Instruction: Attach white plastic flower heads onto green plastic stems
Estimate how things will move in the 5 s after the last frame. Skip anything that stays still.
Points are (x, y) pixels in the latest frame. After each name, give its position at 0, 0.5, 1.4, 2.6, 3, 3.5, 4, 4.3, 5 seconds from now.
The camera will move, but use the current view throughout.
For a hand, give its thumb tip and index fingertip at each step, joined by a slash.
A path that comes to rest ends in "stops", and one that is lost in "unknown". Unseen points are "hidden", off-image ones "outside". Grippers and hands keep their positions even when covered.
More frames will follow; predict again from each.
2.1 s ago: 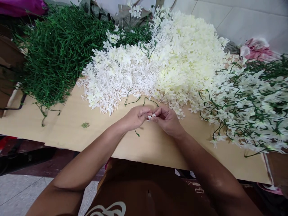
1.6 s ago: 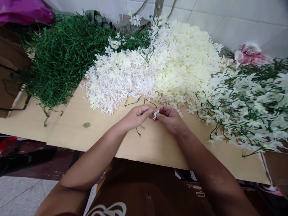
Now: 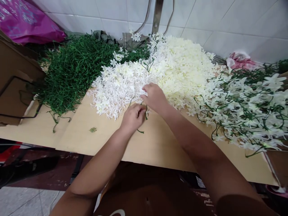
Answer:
white plastic flower head: (148, 112) (147, 111) hidden hidden (156, 118) (157, 118) (156, 117) (154, 116) (153, 119)
white plastic flower head: hidden hidden hidden (164, 107) (164, 107) (163, 108) (160, 112) (159, 109) (165, 112)
small white plastic stamen: hidden (150, 96) (169, 105) (166, 106) (167, 106) (167, 108) hidden hidden hidden
left hand: (143, 110)/(145, 113) (140, 105)/(142, 102) (154, 101)/(155, 99) (164, 108)/(162, 110) (162, 107)/(161, 105) (164, 107)/(159, 107) (163, 111)/(158, 111) (162, 110)/(156, 110) (145, 130)/(148, 125)
right hand: (144, 96)/(143, 93) (152, 93)/(150, 92) (168, 104)/(170, 106) (166, 106)/(166, 108) (164, 106)/(166, 107) (162, 109)/(166, 107) (161, 110)/(163, 111) (174, 103)/(174, 105) (162, 112)/(165, 112)

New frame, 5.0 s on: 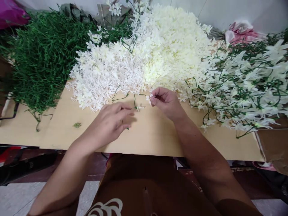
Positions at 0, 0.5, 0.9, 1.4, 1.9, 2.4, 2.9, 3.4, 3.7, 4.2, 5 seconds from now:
green plastic stem: (129, 118) (120, 106) (129, 124) (128, 124) (127, 126) (126, 129) (126, 131) (122, 131) (129, 129) (120, 133) hidden
white plastic flower head: (139, 108) (131, 104) (137, 136) (138, 135) (135, 136) (131, 136) (130, 137) (124, 139) (140, 135) (122, 140) hidden
white plastic flower head: (150, 99) (142, 103) (142, 103) (141, 105) (140, 104) (139, 107) (136, 109) (137, 107) (138, 107) (138, 113) hidden
left hand: (130, 121)/(134, 115) (117, 101)/(116, 101) (140, 105)/(135, 109) (140, 104)/(134, 109) (140, 103)/(135, 108) (138, 104)/(133, 110) (137, 107)/(132, 112) (139, 105)/(132, 113) (140, 105)/(137, 115) (141, 109)/(132, 119) (141, 107)/(140, 114)
right hand: (145, 100)/(151, 100) (142, 104)/(145, 103) (143, 103)/(144, 104) (140, 104)/(144, 105) (137, 105)/(142, 104) (135, 108)/(144, 106) (134, 110)/(142, 109) (133, 110)/(141, 108) (136, 110)/(141, 107) (133, 115)/(142, 113) unknown

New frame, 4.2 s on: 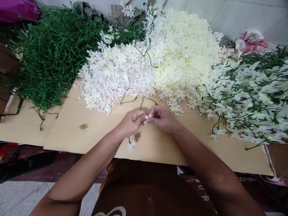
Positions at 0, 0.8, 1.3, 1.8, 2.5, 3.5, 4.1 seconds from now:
white plastic flower head: hidden hidden hidden hidden (152, 114) (138, 103) (138, 102)
left hand: (152, 115)/(141, 123) (153, 112)/(149, 119) (150, 115)/(148, 121) (149, 115)/(146, 122) (148, 111)/(149, 109) (135, 103)/(135, 101) (136, 103)/(135, 100)

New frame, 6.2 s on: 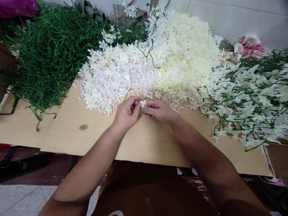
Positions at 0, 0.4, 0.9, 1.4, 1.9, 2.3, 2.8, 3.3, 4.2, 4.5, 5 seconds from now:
white plastic flower head: (143, 104) (143, 104) (140, 102) (142, 103) (142, 104) (142, 104) (142, 103) (144, 101) (153, 107) (168, 107) (165, 103)
green plastic stem: (145, 98) (145, 98) (145, 98) (145, 98) (145, 98) (145, 98) (145, 98) (145, 98) (145, 98) (145, 98) (154, 96)
left hand: (140, 105)/(142, 102) (141, 106)/(142, 102) (140, 102)/(139, 100) (141, 104)/(141, 101) (140, 105)/(140, 102) (141, 105)/(141, 101) (143, 104)/(141, 101) (143, 103)/(140, 102) (140, 108)/(142, 108) (136, 112)/(144, 111) (146, 95)/(147, 97)
right hand: (141, 108)/(148, 114) (137, 108)/(147, 109) (146, 103)/(146, 104) (147, 104)/(145, 108) (147, 105)/(145, 108) (146, 105)/(144, 107) (143, 106)/(144, 106) (143, 103)/(147, 103) (151, 109)/(156, 108) (166, 105)/(170, 105) (161, 104)/(166, 105)

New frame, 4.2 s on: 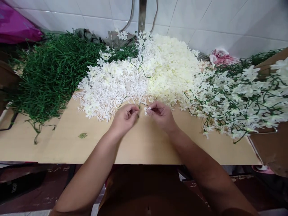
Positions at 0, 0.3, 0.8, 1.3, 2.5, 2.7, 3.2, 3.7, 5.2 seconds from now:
white plastic flower head: (147, 110) (160, 109) (157, 107) (161, 104) (155, 112) (154, 112) stops
green plastic stem: (140, 104) (140, 104) (145, 100) (140, 100) (140, 127) (139, 128) (138, 128) (137, 129) (139, 127)
left hand: (136, 112)/(138, 113) (133, 117)/(140, 115) (140, 101)/(142, 103) (143, 94)/(134, 96) (153, 112)/(150, 115) (152, 111)/(149, 114) (151, 114)/(148, 116) (149, 115)/(148, 117) (155, 112)/(148, 115)
right hand: (145, 112)/(150, 111) (158, 108)/(162, 108) (154, 107)/(159, 108) (158, 106)/(160, 107) (155, 111)/(157, 113) (154, 112)/(156, 113) (151, 114)/(155, 115) (149, 119)/(155, 116) (152, 110)/(157, 115)

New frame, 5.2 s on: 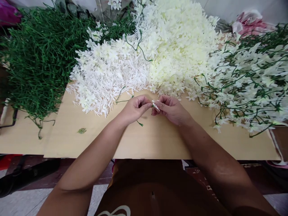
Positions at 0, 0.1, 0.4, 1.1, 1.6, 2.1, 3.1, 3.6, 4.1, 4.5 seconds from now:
white plastic flower head: (155, 106) (154, 106) (153, 105) (150, 106) (155, 101) (154, 103) (152, 109) (152, 106) (149, 99) (152, 121)
green plastic stem: (139, 122) (139, 122) (140, 122) (137, 122) (142, 119) (143, 121) (144, 124) (145, 123) (144, 107) (147, 106)
left hand: (158, 104)/(149, 108) (158, 105)/(149, 108) (156, 104)/(148, 107) (155, 106)/(147, 108) (156, 100)/(150, 105) (156, 101)/(151, 110) (157, 105)/(151, 115) (159, 104)/(151, 112) (146, 101)/(145, 104) (150, 110)/(146, 116)
right hand: (154, 103)/(159, 107) (153, 103)/(159, 107) (151, 104)/(158, 106) (148, 107)/(155, 106) (154, 103)/(157, 102) (155, 104)/(157, 103) (152, 112)/(156, 109) (150, 107)/(156, 107) (170, 108)/(171, 109) (155, 90)/(152, 90)

